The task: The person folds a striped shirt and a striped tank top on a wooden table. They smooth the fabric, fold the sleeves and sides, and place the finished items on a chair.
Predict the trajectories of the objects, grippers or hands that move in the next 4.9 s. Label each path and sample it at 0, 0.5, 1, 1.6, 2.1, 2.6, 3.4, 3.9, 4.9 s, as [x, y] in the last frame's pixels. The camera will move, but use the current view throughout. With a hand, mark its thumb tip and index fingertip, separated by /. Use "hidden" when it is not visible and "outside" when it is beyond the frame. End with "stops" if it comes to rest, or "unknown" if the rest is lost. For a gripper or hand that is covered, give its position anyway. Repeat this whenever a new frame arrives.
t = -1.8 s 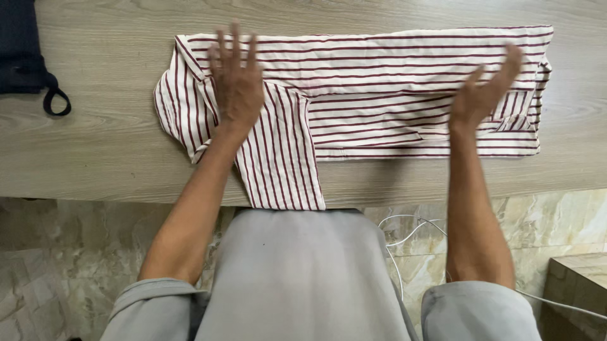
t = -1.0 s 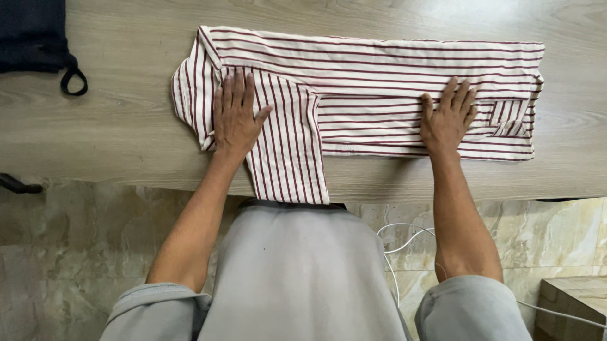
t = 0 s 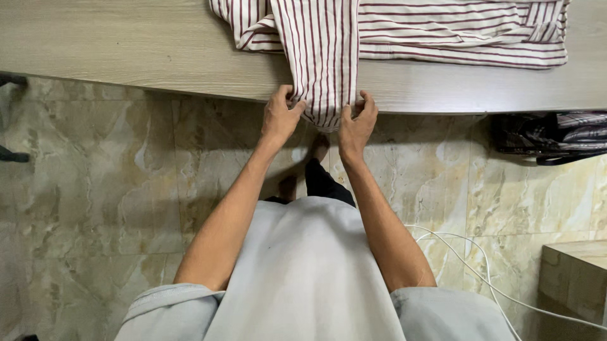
white shirt with maroon stripes: [365, 21] [345, 39] [338, 75] [348, 129] [338, 132] [334, 140] [351, 162] [352, 172] [431, 23]
left hand: [303, 101]/[292, 91] [311, 127]/[300, 111] [318, 126]/[325, 117] [342, 173]/[339, 163] [322, 149]/[330, 141] [313, 163]/[309, 156] [345, 193]/[347, 191] [340, 194]/[350, 170] [336, 61]/[340, 37]
right hand: [347, 108]/[362, 92] [340, 131]/[349, 118] [340, 155]/[354, 131] [336, 199]/[326, 177] [377, 167]/[380, 151] [343, 197]/[337, 180] [356, 247]/[359, 226] [378, 225]/[375, 217] outside/[597, 37]

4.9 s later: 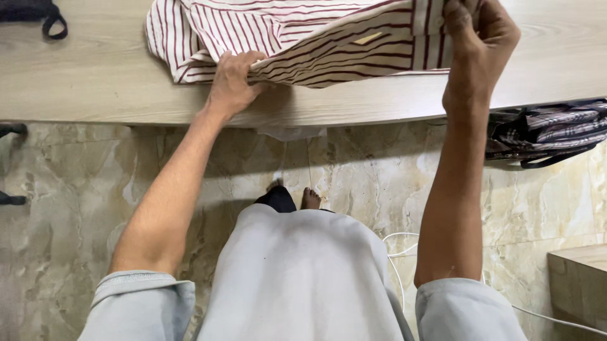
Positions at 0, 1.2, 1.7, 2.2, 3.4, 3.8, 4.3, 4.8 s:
white shirt with maroon stripes: [322, 38] [326, 22] [322, 27] [317, 25] [319, 23] [324, 28] [320, 22] [293, 19]
left hand: [263, 82]/[261, 60] outside [274, 26]/outside outside [383, 21]/outside [444, 24]/[429, 8] outside/[414, 6] [348, 16]/[377, 21]
right hand: [453, 3]/[451, 32] outside [381, 11]/outside [395, 10]/outside [484, 1]/[469, 19] [479, 25]/[450, 31] [434, 18]/[433, 7] [371, 22]/outside

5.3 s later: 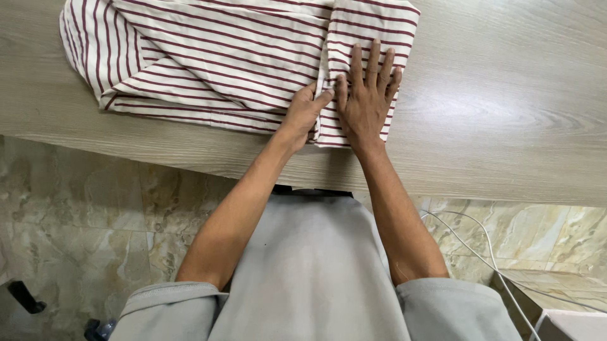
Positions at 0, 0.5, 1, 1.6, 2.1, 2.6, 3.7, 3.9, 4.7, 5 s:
white shirt with maroon stripes: [242, 64] [240, 65] [242, 70] [278, 69] [400, 92] [373, 81] [363, 72] [366, 65] stops
left hand: [333, 89]/[342, 87] [343, 115]/[349, 85] [381, 121]/[370, 79] [392, 94]/[388, 57] [405, 86]/[410, 65] [337, 65]/[329, 30] [353, 50]/[350, 6] [356, 41]/outside [317, 105]/[318, 68] [329, 97]/[332, 62]
right hand: [342, 76]/[359, 46] [382, 72]/[396, 45] [388, 78]/[385, 77] [431, 91]/[406, 77] [486, 85]/[485, 60] [411, 87]/[434, 62] [397, 61]/[422, 34] [400, 52]/[424, 25] [374, 102]/[396, 75] [413, 99]/[441, 77]

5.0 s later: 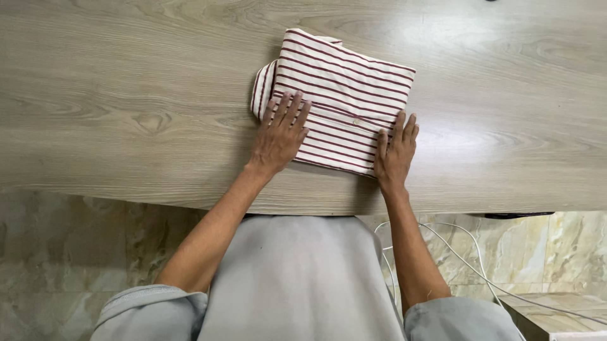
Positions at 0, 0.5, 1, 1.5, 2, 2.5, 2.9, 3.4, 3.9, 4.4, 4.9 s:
white shirt with maroon stripes: [340, 102] [337, 103] [321, 118] [326, 98] [321, 104] [313, 118] [272, 118] [184, 126] [115, 185] [26, 183] outside
left hand: [310, 133]/[309, 104] [304, 128]/[304, 99] [308, 117]/[293, 98] [304, 95]/[314, 74] [262, 116]/[286, 122] [274, 119]/[271, 119] [231, 124]/[226, 109] [138, 157]/[124, 145] [76, 229]/[62, 220] outside outside
right hand: [381, 129]/[401, 110] [390, 125]/[410, 115] [370, 129]/[345, 125] [319, 118]/[314, 105] [314, 126]/[314, 111] [346, 116]/[347, 121] [292, 125]/[307, 113] [203, 129]/[216, 108] [125, 179]/[130, 161] [35, 183]/[47, 165] outside

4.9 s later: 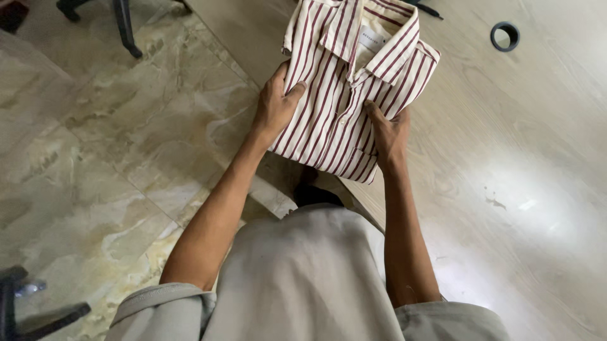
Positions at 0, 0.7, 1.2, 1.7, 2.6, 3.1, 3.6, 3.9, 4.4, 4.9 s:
white shirt with maroon stripes: [351, 90] [383, 24] [391, 5] [389, 4] outside outside outside stops
left hand: [301, 83]/[297, 62] outside outside outside outside [358, 23]/outside [336, 18]/outside [305, 3]/outside [182, 108]/[178, 101] [98, 324]/[95, 319]
right hand: [369, 104]/[384, 93] [415, 29]/[442, 27] [419, 9]/[432, 16] [417, 19]/[418, 29] outside [369, 18]/[392, 12] [384, 39]/[406, 36] outside [182, 86]/[181, 82] [83, 311]/[82, 309]

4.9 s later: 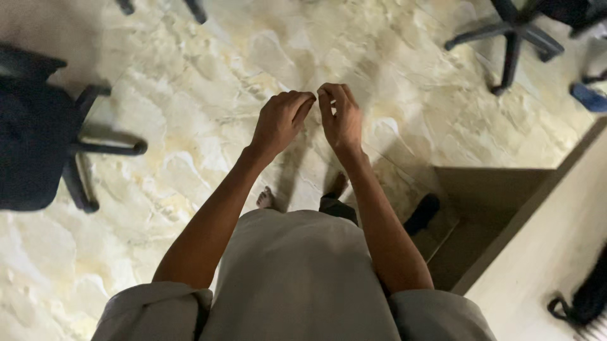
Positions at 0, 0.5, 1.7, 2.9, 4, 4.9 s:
left hand: [309, 107]/[310, 102] [69, 160]/[75, 156] outside outside outside outside
right hand: [322, 93]/[322, 91] [74, 136]/[73, 133] outside outside outside outside

